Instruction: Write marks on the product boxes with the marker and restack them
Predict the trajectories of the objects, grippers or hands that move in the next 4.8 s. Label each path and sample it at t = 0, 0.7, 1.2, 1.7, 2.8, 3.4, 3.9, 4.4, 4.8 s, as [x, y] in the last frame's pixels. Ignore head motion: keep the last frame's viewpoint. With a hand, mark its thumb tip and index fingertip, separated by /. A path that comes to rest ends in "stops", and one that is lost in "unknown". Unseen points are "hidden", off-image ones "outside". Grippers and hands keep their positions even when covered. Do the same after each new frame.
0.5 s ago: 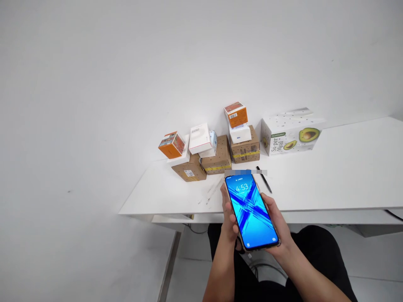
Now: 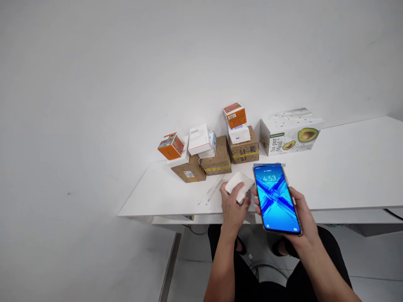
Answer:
smartphone: [276, 199] [316, 181] [322, 186] stops
small white box with blue print: [241, 186] [242, 189] [242, 188] [242, 191] [242, 161] stops
black marker: [263, 180] [263, 180] [263, 180] [273, 177] [319, 148] [332, 122] [363, 155] [352, 213] [312, 216]
white Super Meal box with avocado picture: [290, 133] [290, 133] [290, 133] [290, 133] [290, 133] [290, 132] [304, 146] [275, 195] [267, 191]
left hand: [246, 195]/[242, 184] [247, 196]/[242, 184] [247, 195]/[242, 184] [245, 201]/[241, 183] [246, 165]/[240, 155] [248, 166]/[239, 154] [289, 166]/[275, 152] [246, 218]/[234, 200] [246, 215]/[238, 203]
right hand: [283, 187]/[263, 184] [304, 181]/[312, 173] [280, 181]/[283, 175] [280, 184]/[276, 183] [304, 147]/[301, 144] [310, 129]/[320, 129] [331, 160]/[334, 160] [316, 207]/[315, 193] [295, 217]/[294, 208]

